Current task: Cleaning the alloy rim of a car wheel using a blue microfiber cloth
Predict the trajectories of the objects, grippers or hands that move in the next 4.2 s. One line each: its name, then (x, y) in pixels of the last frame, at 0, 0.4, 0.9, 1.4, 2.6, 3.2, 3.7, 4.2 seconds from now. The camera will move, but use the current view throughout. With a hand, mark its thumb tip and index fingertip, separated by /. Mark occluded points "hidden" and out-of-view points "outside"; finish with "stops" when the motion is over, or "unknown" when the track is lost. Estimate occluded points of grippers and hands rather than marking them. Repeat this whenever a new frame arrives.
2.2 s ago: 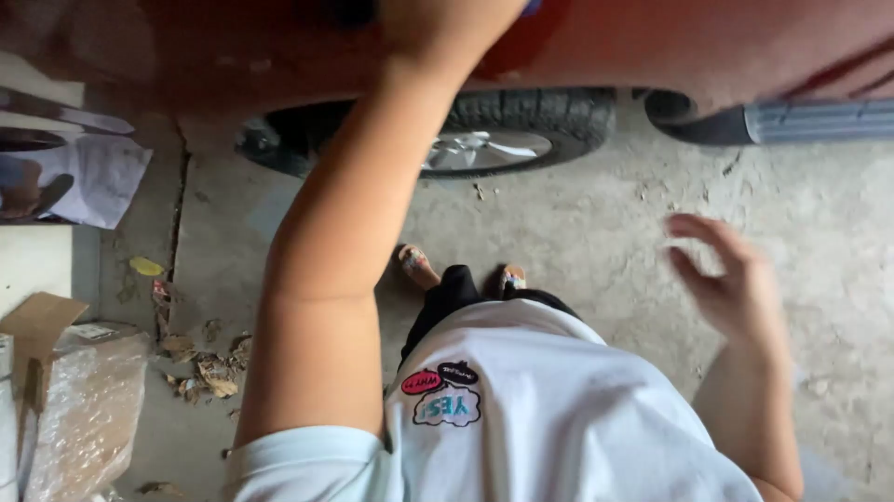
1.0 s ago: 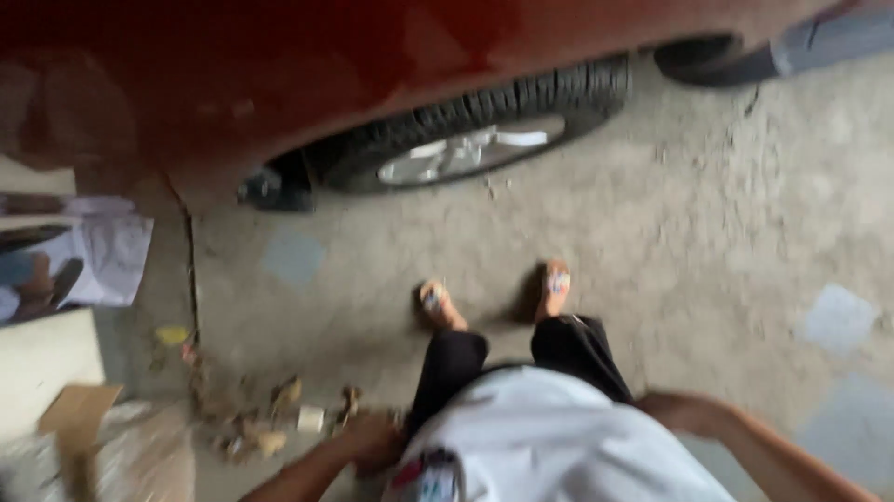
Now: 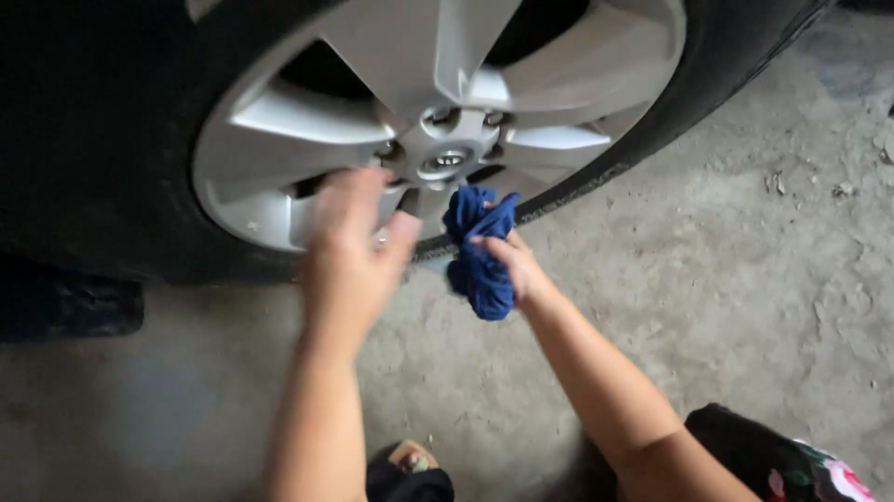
blue microfiber cloth: (481, 251) (513, 165) (531, 102) (515, 108) (545, 78) (542, 90) (554, 87) (544, 86)
left hand: (406, 213)/(386, 171) (281, 165)/(258, 169) (260, 166)/(173, 159) (278, 185)/(226, 182) (361, 159)/(268, 126) stops
right hand: (479, 234)/(471, 217) (531, 194)/(532, 157) (534, 134)/(553, 63) (513, 123)/(540, 49) (556, 104)/(571, 33) (550, 101)/(560, 52) (561, 104)/(580, 34) (528, 131)/(567, 58)

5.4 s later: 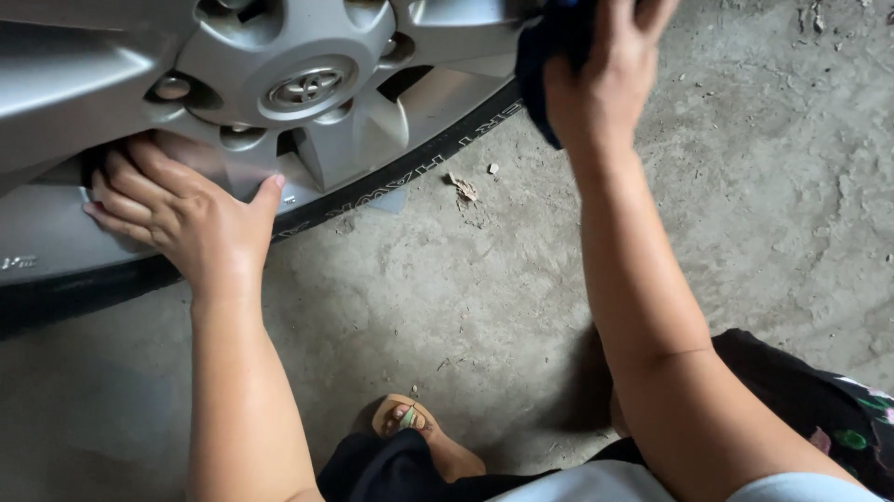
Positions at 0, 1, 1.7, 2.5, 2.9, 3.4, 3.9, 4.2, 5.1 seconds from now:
blue microfiber cloth: (548, 59) (514, 74) (528, 86) (457, 102) (477, 91) (461, 99) (524, 129) (527, 108) (531, 60)
right hand: (571, 66)/outside (517, 101)/outside (539, 92)/(549, 5) (478, 139)/(461, 10) (483, 117)/(490, 11) (462, 113)/(468, 6) (494, 88)/(501, 96) (509, 109)/outside (477, 101)/(515, 70)

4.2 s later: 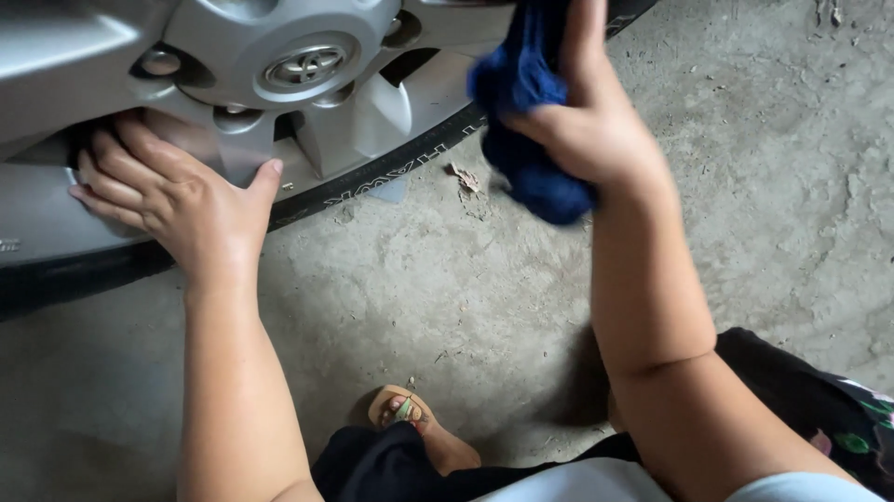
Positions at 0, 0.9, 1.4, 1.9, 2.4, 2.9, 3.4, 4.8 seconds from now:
blue microfiber cloth: (531, 100) (536, 50) (463, 65) (638, 75) (550, 92) (530, 101) (656, 50) (443, 142)
right hand: (512, 101)/outside (479, 92)/(519, 60) (445, 81)/(461, 60) (673, 35)/(641, 26) (580, 45)/(575, 80) (615, 59)/(576, 51) (605, 18)/(616, 24) (406, 151)/(405, 90)

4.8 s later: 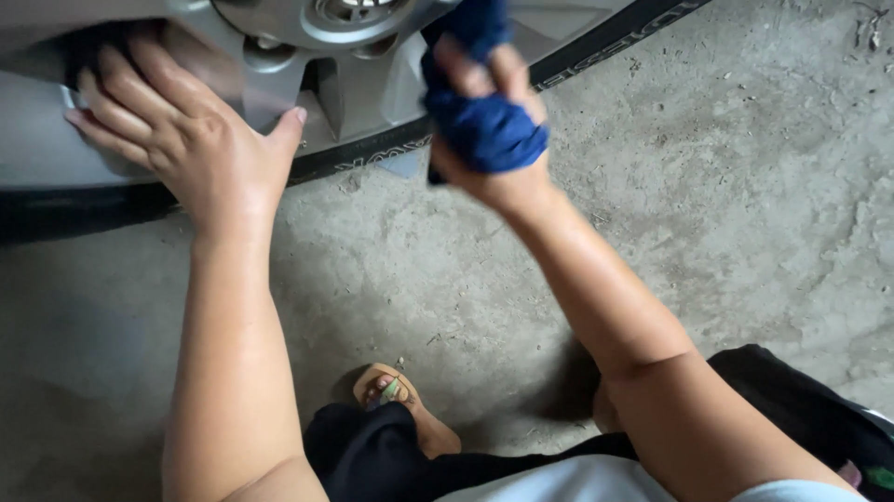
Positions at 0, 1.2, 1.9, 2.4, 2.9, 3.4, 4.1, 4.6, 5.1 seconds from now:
blue microfiber cloth: (482, 109) (544, 90) (596, 64) (586, 65) (481, 93) (469, 101) (501, 108) (438, 117) (439, 119)
right hand: (439, 115)/(451, 46) (517, 90)/(556, 40) (564, 29)/(627, 3) (555, 52)/(615, 31) (458, 106)/(464, 49) (467, 117)/(470, 62) (484, 120)/(499, 67) (407, 141)/(435, 62) (411, 133)/(444, 62)

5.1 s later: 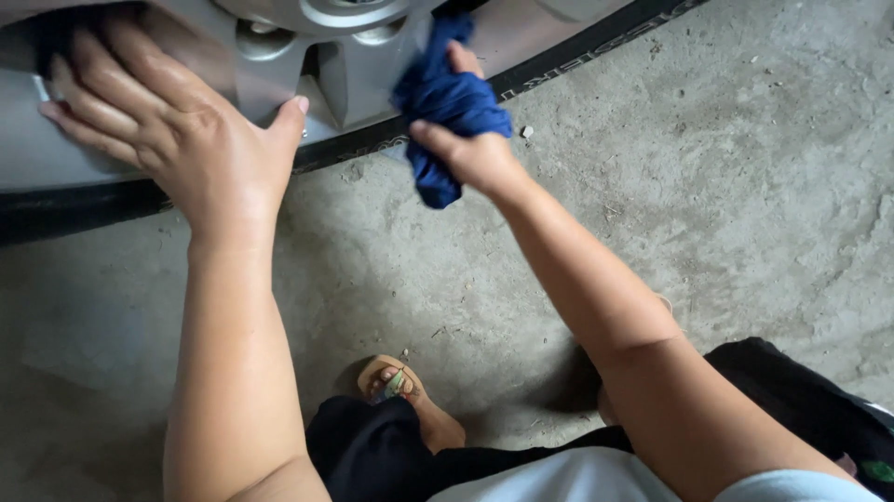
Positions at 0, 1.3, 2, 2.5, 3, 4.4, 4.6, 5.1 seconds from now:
blue microfiber cloth: (447, 106) (558, 65) (458, 90) (442, 107) (429, 125) (420, 110) (413, 151) (418, 241)
left hand: (306, 94)/(113, 24) (300, 96)/(110, 24) (309, 98)/(118, 30) (311, 95)/(116, 30) (310, 96)/(121, 29) (317, 93)/(149, 34) (307, 97)/(155, 32) (399, 233)/(393, 187)
right hand: (417, 122)/(453, 43) (588, 31)/(587, 34) (427, 101)/(460, 27) (405, 125)/(413, 60) (395, 143)/(402, 75) (404, 124)/(387, 86) (400, 171)/(380, 133) (415, 261)/(402, 211)

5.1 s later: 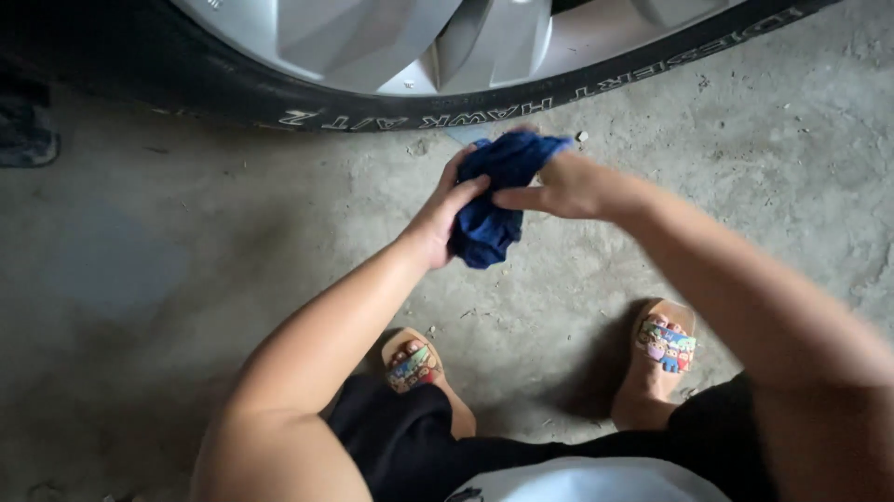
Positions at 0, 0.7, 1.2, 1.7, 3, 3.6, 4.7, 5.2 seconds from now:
blue microfiber cloth: (496, 188) (458, 124) (518, 154) (488, 108) (490, 106) (465, 115) (456, 118) (465, 90)
left hand: (483, 176)/(472, 147) (471, 142)/(438, 80) (522, 138)/(510, 91) (507, 114)/(470, 60) (503, 110)/(448, 20) (483, 135)/(434, 59) (464, 141)/(431, 66) (453, 71)/(465, 61)
right hand: (499, 196)/(488, 158) (667, 355)/(637, 281) (638, 292)/(624, 216) (599, 261)/(577, 197) (634, 313)/(606, 263) (646, 315)/(617, 262) (633, 321)/(603, 267) (636, 329)/(604, 273)

